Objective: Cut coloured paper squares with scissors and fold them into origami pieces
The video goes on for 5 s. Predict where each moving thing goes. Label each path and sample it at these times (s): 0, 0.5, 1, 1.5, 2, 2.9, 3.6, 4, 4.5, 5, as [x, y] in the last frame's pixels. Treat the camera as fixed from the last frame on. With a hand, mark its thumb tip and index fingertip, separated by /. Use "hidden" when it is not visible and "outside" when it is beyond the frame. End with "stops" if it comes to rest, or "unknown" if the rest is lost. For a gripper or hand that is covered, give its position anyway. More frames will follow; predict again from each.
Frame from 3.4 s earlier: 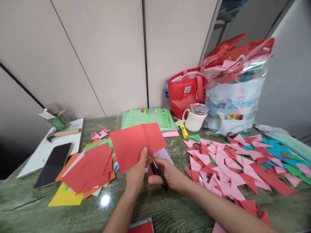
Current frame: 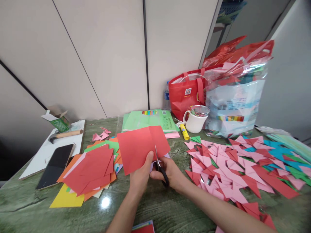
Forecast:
black-handled scissors: [159, 166] [160, 166] [160, 166] [160, 166] [162, 164] [162, 163] [159, 165] [166, 162] [170, 157] [170, 152]
red paper sheet: [143, 148] [146, 148] [146, 148] [146, 147] [150, 147] [147, 147] [147, 146] [119, 148] [131, 149] [127, 147]
small red paper piece: hidden hidden hidden hidden hidden hidden hidden [144, 141] [161, 150] [162, 141]
left hand: [149, 152]/[146, 149] [150, 152]/[147, 149] [151, 152]/[145, 148] [152, 152]/[151, 155] [154, 154]/[148, 150] [153, 152]/[149, 150] [151, 151]/[147, 150] [136, 147]/[142, 145] [147, 156]/[157, 164] [141, 158]/[143, 177]
right hand: [148, 179]/[151, 166] [149, 177]/[152, 164] [148, 175]/[152, 165] [148, 174]/[153, 167] [150, 173]/[155, 169] [149, 169]/[154, 167] [148, 175]/[152, 172] [155, 161]/[157, 158] [162, 152]/[166, 146] [176, 140]/[160, 144]

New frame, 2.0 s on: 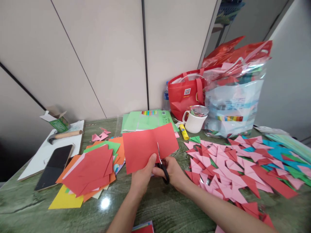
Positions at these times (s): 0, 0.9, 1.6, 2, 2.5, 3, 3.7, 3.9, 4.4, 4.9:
black-handled scissors: [162, 164] [161, 163] [158, 165] [165, 162] [170, 157] [170, 152] [172, 139] [169, 135] [158, 120] [116, 143]
red paper sheet: [149, 147] [147, 147] [147, 146] [120, 148] [132, 148] [127, 147] [129, 144] [118, 145] [98, 163] [98, 163]
small red paper piece: hidden hidden hidden [144, 141] [161, 149] [162, 141] [158, 137] [158, 138] [146, 119] [102, 160]
left hand: [153, 154]/[147, 150] [153, 153]/[148, 150] [150, 151]/[146, 150] [135, 147]/[141, 145] [147, 156]/[156, 164] [141, 158]/[142, 177] [138, 149]/[141, 150] [129, 151]/[129, 153] [123, 153]/[123, 151] unknown
right hand: [149, 173]/[154, 169] [149, 169]/[153, 168] [147, 176]/[151, 172] [154, 161]/[156, 158] [162, 152]/[166, 146] [176, 140]/[159, 144] [165, 141]/[167, 136] [165, 139]/[167, 135] [146, 122]/[152, 122] [111, 150]/[116, 146]

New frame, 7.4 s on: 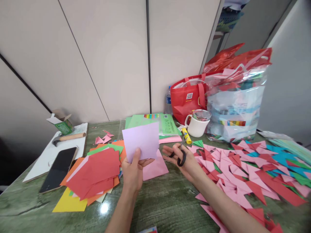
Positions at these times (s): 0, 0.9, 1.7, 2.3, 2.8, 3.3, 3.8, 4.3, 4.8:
black-handled scissors: [180, 155] [187, 150] [160, 178] [163, 174] [162, 175] stops
lilac paper sheet: [141, 141] [157, 140] [133, 146] [144, 148] stops
left hand: [142, 148]/[141, 148] [142, 149]/[148, 143] [139, 147]/[133, 141] [147, 154]/[144, 152] stops
right hand: [174, 146]/[175, 149] [174, 147]/[184, 146] [155, 196]/[155, 183] [155, 181]/[157, 176] [155, 189]/[157, 175] [154, 192]/[156, 176] [153, 191]/[156, 176] [153, 188]/[156, 176] [154, 193]/[156, 176]

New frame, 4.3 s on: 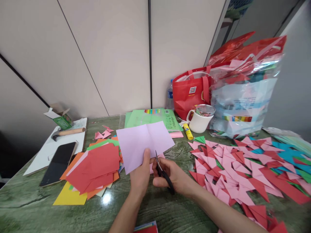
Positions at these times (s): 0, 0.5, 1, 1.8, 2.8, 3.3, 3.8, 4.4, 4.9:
left hand: [146, 149]/[143, 147] [146, 150]/[143, 148] [146, 150]/[144, 148] [146, 150]/[144, 147] [146, 150]/[147, 150] [147, 150]/[148, 151] [146, 150]/[150, 153] [149, 150]/[144, 148] [151, 151]/[144, 147]
right hand: [152, 185]/[156, 173] [153, 190]/[156, 172] [154, 189]/[155, 172] [153, 188]/[156, 172] [153, 181]/[158, 175] [152, 182]/[158, 174] [151, 176]/[158, 176] [152, 179]/[156, 169] [153, 178]/[158, 168]

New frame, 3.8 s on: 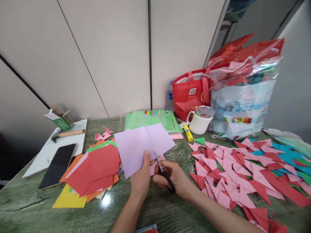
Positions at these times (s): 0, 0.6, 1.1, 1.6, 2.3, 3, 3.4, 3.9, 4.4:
black-handled scissors: [162, 172] [164, 171] [166, 171] [165, 170] [165, 169] [168, 170] stops
lilac paper sheet: [144, 147] [147, 148] [150, 149] [149, 149] [148, 150] [150, 150] stops
left hand: [147, 152]/[150, 154] [149, 152]/[145, 150] [152, 153]/[144, 149] [152, 152]/[145, 150] [151, 153]/[149, 152] [154, 155]/[147, 150] [154, 155]/[147, 150] [155, 156]/[153, 155] [156, 156]/[155, 156]
right hand: [151, 178]/[159, 178] [153, 181]/[156, 171] [154, 180]/[159, 170] [153, 179]/[156, 170] [151, 176]/[156, 169] [155, 176]/[155, 165] [154, 176]/[158, 169] [153, 174]/[158, 170] [156, 175]/[156, 168]

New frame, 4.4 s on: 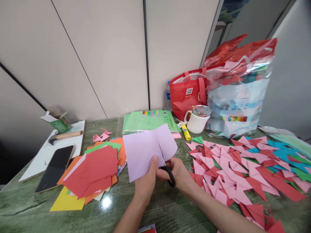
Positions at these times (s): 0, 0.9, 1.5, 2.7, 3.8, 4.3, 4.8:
black-handled scissors: [167, 170] [166, 166] [168, 173] [180, 152] [164, 168] stops
lilac paper sheet: [149, 150] [149, 150] [128, 143] [153, 145] [139, 144] stops
left hand: [154, 156]/[153, 157] [154, 156]/[151, 155] [136, 147]/[136, 149] [148, 149]/[146, 147] [147, 148]/[146, 148] unknown
right hand: [153, 175]/[154, 168] [152, 174]/[157, 169] [158, 182]/[157, 177] [173, 143]/[172, 143] [156, 176]/[155, 167] [156, 180]/[155, 168] [156, 182]/[154, 167]

